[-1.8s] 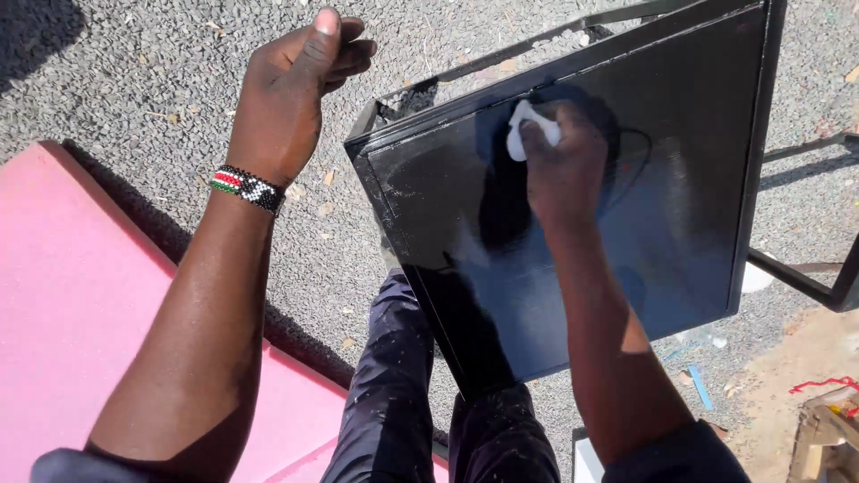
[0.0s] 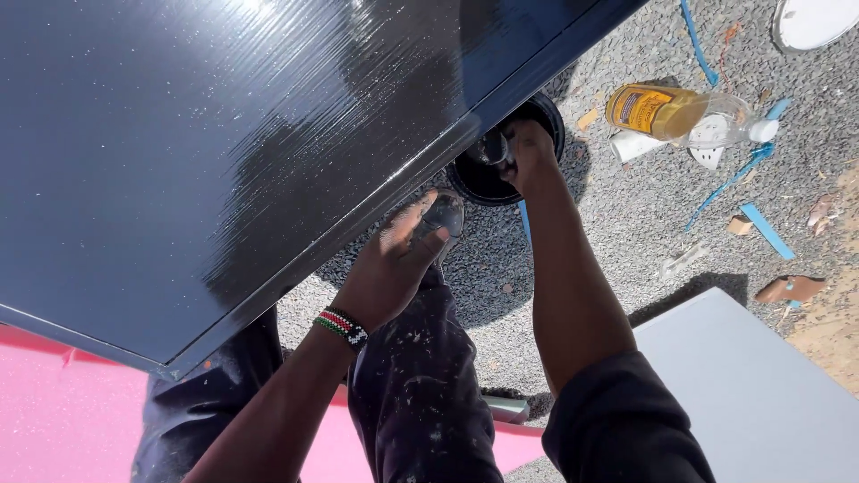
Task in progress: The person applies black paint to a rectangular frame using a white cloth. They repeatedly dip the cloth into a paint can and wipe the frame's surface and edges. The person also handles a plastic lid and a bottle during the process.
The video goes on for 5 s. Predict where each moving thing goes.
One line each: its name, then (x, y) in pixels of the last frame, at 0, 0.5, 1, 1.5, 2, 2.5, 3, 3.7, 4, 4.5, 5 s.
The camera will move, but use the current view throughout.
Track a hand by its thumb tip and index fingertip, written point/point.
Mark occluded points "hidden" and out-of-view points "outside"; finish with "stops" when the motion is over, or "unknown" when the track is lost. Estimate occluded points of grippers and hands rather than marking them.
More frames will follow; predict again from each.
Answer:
white paint-stained cloth: (494, 149) (494, 163) (518, 184) (499, 188) (515, 39) hidden hidden hidden outside hidden outside
left hand: (443, 233)/(435, 193) (449, 237)/(442, 205) (457, 293)/(470, 258) (442, 304)/(455, 268) unknown
right hand: (509, 129)/(509, 137) (505, 142)/(488, 142) (530, 179)/(522, 183) (515, 177)/(512, 179) (553, 44)/(523, 62) unknown

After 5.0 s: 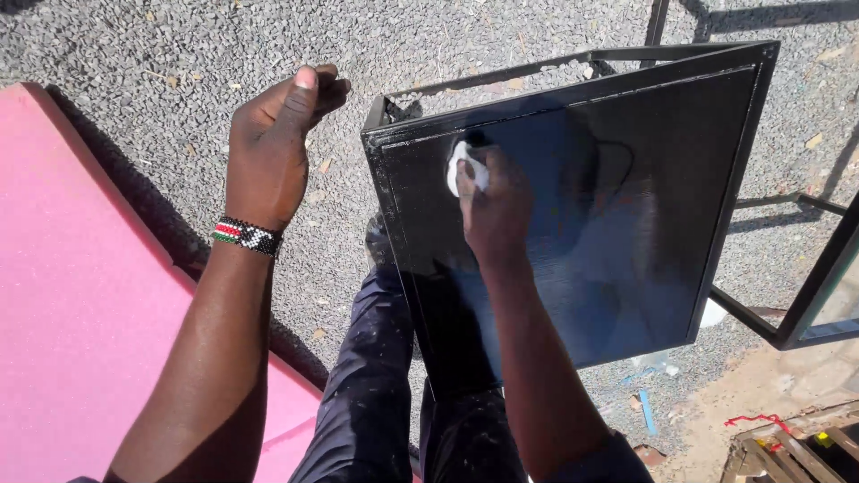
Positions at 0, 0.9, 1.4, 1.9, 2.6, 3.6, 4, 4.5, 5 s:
white paint-stained cloth: (466, 168) (576, 406) (583, 430) (564, 326) (678, 370) (714, 304) (700, 336) (703, 345) (661, 359)
open can of black paint: (572, 345) (572, 345) (572, 345) (542, 311) (668, 350) (722, 285) (726, 273) stops
round white lid: (713, 313) (713, 313) (713, 313) (713, 313) (713, 313) (713, 313) (713, 313) (670, 292) (642, 348)
left hand: (311, 76)/(342, 70) (564, 422)/(570, 413) (545, 401)/(535, 408) (548, 298)/(515, 279) (685, 345)/(650, 313) (753, 285)/(716, 258) (708, 358)/(698, 347) (711, 353)/(695, 354) (667, 372)/(646, 368)
right hand: (466, 164)/(471, 159) (581, 407)/(585, 397) (583, 440)/(580, 432) (566, 331)/(555, 327) (687, 377)/(668, 372) (723, 310)/(705, 306) (700, 343)/(691, 336) (646, 307)/(638, 308) (615, 354)/(607, 351)

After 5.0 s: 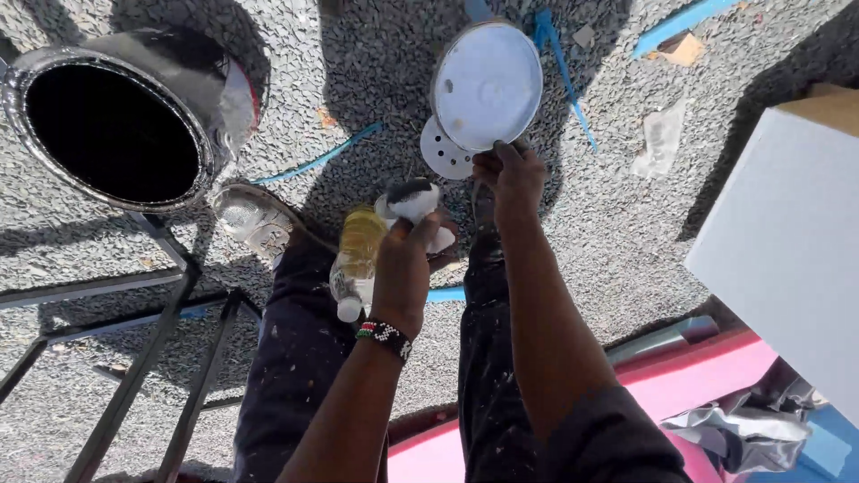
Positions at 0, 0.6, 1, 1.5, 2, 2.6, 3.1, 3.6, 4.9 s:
white paint-stained cloth: (413, 205) (430, 225) (490, 227) (501, 240) (303, 197) (322, 229) (512, 228) (575, 248) (439, 173)
round white lid: (487, 86) (644, 110) stops
white and red sanding disc with holes: (447, 148) (456, 142) (555, 135) (639, 114) stops
plastic bottle of yellow liquid: (357, 259) (357, 259) (357, 259) (357, 259) (357, 259) (372, 255) (570, 220) (642, 214) (647, 221)
small translucent plastic cup: (388, 208) (388, 208) (388, 208) (388, 208) (389, 211) (404, 209) (629, 206) (702, 183) (597, 183)
left hand: (435, 212)/(443, 220) (452, 234)/(451, 238) (509, 238)/(508, 238) (519, 249)/(514, 253) (331, 206)/(332, 206) (334, 235)/(338, 239) (530, 238)/(519, 238) (590, 263)/(579, 266) (463, 189)/(455, 180)
right hand: (497, 142)/(498, 144) (475, 159)/(473, 138) (551, 175)/(551, 148) (596, 160)/(584, 163) (397, 226)/(389, 220) (353, 252)/(388, 227) (583, 220)/(590, 209) (663, 201)/(667, 198) (507, 164)/(516, 185)

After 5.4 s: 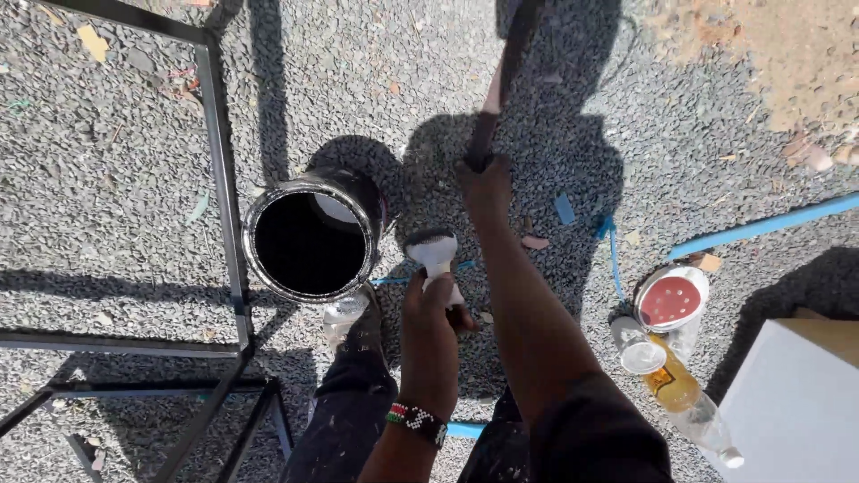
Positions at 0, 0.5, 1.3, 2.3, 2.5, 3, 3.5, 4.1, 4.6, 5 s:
white paint-stained cloth: (432, 255) (432, 235) (468, 205) (508, 100) (500, 139) (432, 137) (427, 139) (450, 119) (464, 153) (451, 118)
open can of black paint: (313, 239) (313, 239) (313, 239) (381, 158) (371, 160) stops
flat brown wooden stick: (501, 83) (513, 130) (773, 156) stops
left hand: (445, 281)/(462, 276) (450, 256)/(441, 247) (359, 309)/(349, 298) (362, 226)/(355, 220) (364, 225)/(364, 230) (318, 213)/(328, 215) (447, 308)/(449, 273) (428, 294)/(432, 262) (417, 286)/(430, 257) (410, 284)/(421, 253)
right hand: (461, 170)/(484, 165) (459, 235)/(466, 231) (436, 221)/(438, 213) (464, 174)/(463, 120) (483, 170)/(485, 148) (431, 136)/(446, 141) (427, 142)/(427, 120) (469, 107)/(460, 95) (469, 105)/(466, 115) (452, 129)/(457, 99)

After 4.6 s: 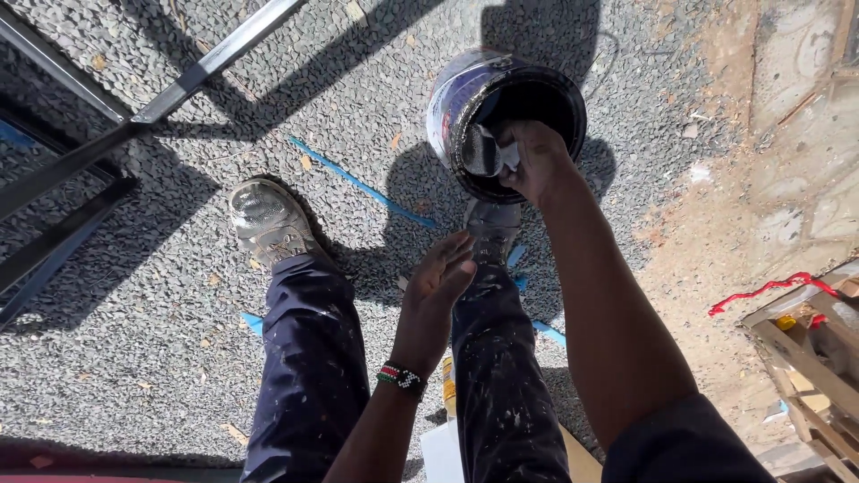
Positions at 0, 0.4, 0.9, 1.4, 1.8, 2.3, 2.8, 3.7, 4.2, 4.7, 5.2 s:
white paint-stained cloth: (489, 150) (500, 113) (517, 130) (511, 143) (529, 154) (527, 272) outside outside outside hidden outside
left hand: (474, 260)/(469, 233) (474, 256)/(468, 225) (473, 253)/(469, 223) (473, 248)/(472, 220) (445, 232)/(449, 208) (311, 352)/(321, 325) outside outside outside outside unknown
right hand: (533, 128)/(515, 126) (495, 122)/(515, 105) (543, 102)/(533, 115) (535, 115)/(526, 105) (530, 127)/(515, 119) (573, 238)/(516, 194) outside outside outside unknown

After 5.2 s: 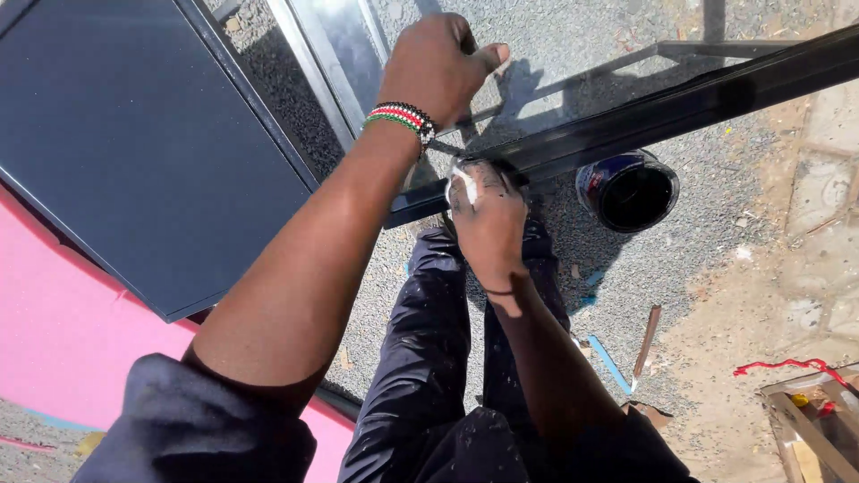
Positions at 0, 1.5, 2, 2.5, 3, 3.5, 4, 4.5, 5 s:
white paint-stained cloth: (463, 185) (498, 151) (439, 143) outside (518, 103) (412, 114) outside (670, 221) (603, 185)
left hand: (499, 49)/(457, 72) (274, 45)/(296, 33) (266, 116)/(286, 96) (481, 102)/(489, 85) (241, 152)/(265, 132) (245, 188)/(269, 166) (623, 188)/(644, 171) (658, 245)/(648, 244) (600, 242)/(584, 221)
right hand: (457, 178)/(462, 170) (495, 143)/(508, 140) (449, 149)/(452, 139) outside (519, 94)/(525, 88) (405, 113)/(425, 102) outside (691, 211)/(676, 220) (602, 188)/(604, 192)

